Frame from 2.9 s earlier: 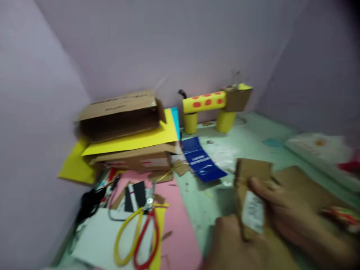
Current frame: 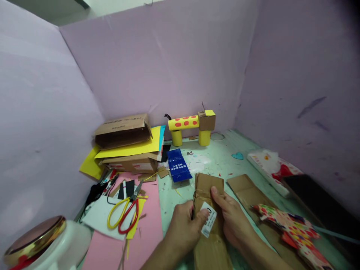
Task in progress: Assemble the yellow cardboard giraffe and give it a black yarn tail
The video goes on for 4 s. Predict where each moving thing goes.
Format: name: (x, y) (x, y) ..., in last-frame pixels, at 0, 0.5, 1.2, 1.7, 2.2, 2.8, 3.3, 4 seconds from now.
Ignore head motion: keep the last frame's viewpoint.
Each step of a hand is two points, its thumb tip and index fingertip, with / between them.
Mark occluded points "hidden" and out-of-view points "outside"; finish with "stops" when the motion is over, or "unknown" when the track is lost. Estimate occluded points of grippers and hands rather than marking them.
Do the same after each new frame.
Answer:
brown cardboard piece with white 3040 label: (210, 221) (211, 222) (211, 221) (205, 225) (197, 231) (195, 211) (220, 196) (232, 191)
scissors with red and yellow handles: (128, 208) (130, 209) (130, 202) (183, 222) (161, 220) (165, 220) (173, 220) (188, 227)
left hand: (202, 206)/(202, 217) (119, 217)/(123, 210) (142, 195)/(138, 192) (180, 219)/(177, 199) (181, 236)/(179, 206) (182, 229)/(177, 204) (178, 221)/(180, 200) (186, 237)/(185, 204)
right hand: (209, 186)/(203, 190) (209, 187)/(207, 189) (215, 184)/(210, 184) unknown

